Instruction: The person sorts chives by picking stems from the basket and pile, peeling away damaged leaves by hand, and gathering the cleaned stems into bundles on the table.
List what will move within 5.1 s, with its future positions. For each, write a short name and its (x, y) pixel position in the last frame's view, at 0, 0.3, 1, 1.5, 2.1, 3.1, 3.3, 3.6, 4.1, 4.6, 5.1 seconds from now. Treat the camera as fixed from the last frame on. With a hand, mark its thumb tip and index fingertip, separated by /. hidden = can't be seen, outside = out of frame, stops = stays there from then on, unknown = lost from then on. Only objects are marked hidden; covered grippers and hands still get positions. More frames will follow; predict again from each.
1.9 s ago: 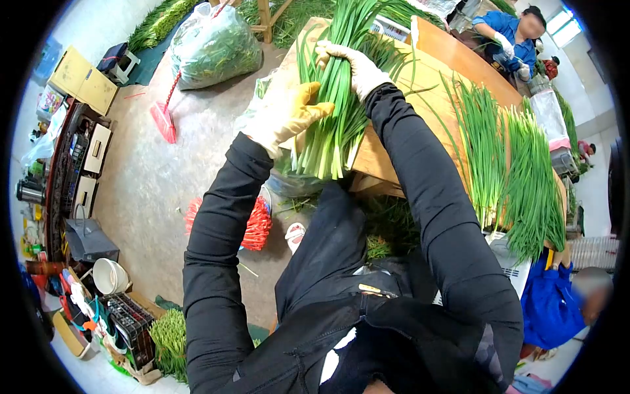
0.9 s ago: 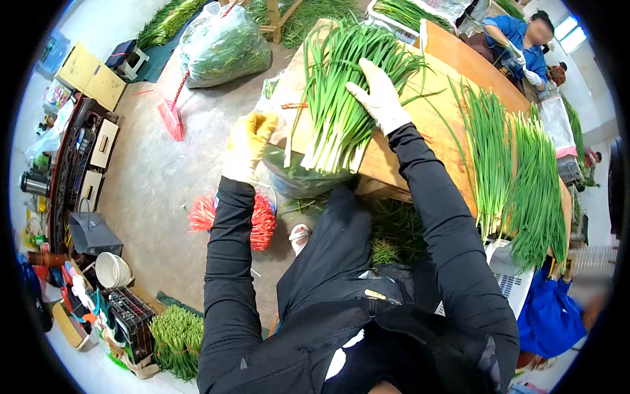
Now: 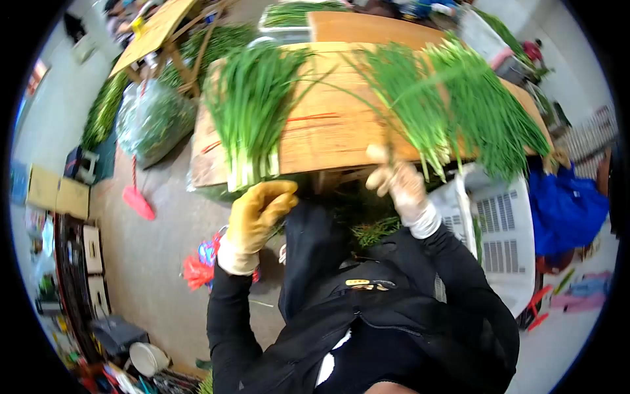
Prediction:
small bunch of chives: hidden (422, 114) (397, 124) (362, 140) (358, 145) (355, 146) (356, 150) (350, 151) (341, 148) (349, 145) (350, 145)
yellowed chive leaves: hidden hidden hidden hidden (370, 133) (368, 152) (372, 161) (402, 197) (403, 249) hidden hidden
left hand: (289, 199)/(290, 188) (381, 214)/(381, 205) (412, 173)/(417, 175) (372, 211)/(375, 194) (365, 188)/(372, 180) (364, 188)/(366, 187) (366, 190)/(367, 189) (364, 181)/(371, 180) (342, 176)/(355, 175) (358, 189)/(364, 184) (371, 193)/(375, 192)
right hand: (386, 175)/(375, 153) (439, 186)/(436, 178) (448, 159)/(437, 161) (387, 201)/(401, 190) (380, 186)/(384, 201) (376, 189)/(376, 195) (376, 195)/(376, 199) (414, 236)/(409, 244) (416, 277)/(419, 250) (374, 220)/(383, 226) (373, 203)/(376, 210)

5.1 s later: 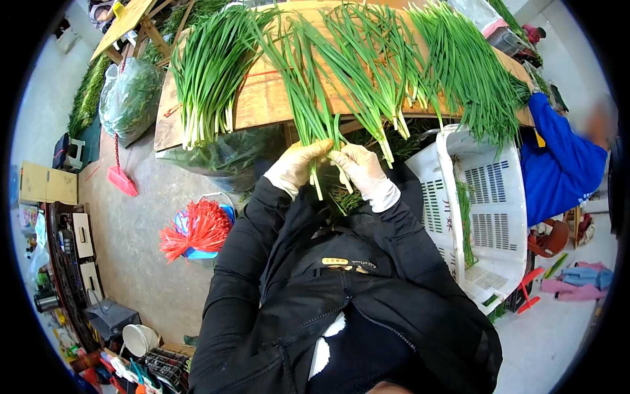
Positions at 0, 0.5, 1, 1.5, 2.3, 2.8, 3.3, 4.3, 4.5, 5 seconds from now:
small bunch of chives: (305, 94) (290, 94) (279, 99) (383, 133) (328, 89) (329, 103) (322, 99) (325, 103) (312, 100) (328, 100)
single green chive leaf: (337, 130) (376, 211) hidden hidden hidden hidden hidden hidden hidden hidden
few chive stems: (359, 94) (359, 94) (359, 94) (378, 65) (377, 91) (352, 107) (346, 107) (347, 110) (328, 107) (347, 111)
single green chive leaf: hidden hidden hidden hidden hidden hidden hidden (362, 114) (376, 110) (377, 225)
left hand: (330, 144)/(336, 144) (306, 136)/(315, 138) (308, 136)/(311, 132) (354, 175)/(363, 172) (349, 133)/(355, 128) (349, 149)/(348, 147) (338, 150)/(339, 149) (341, 152)/(343, 151) (333, 141)/(336, 139) (349, 142)/(351, 140)
right hand: (333, 157)/(338, 165) (398, 250)/(404, 246) (314, 188)/(320, 192) (437, 115)/(429, 113) (398, 147)/(393, 152) (360, 149)/(363, 142) (413, 126)/(403, 109) (356, 147)/(353, 151) (373, 147)/(368, 153) (382, 191)/(386, 170)

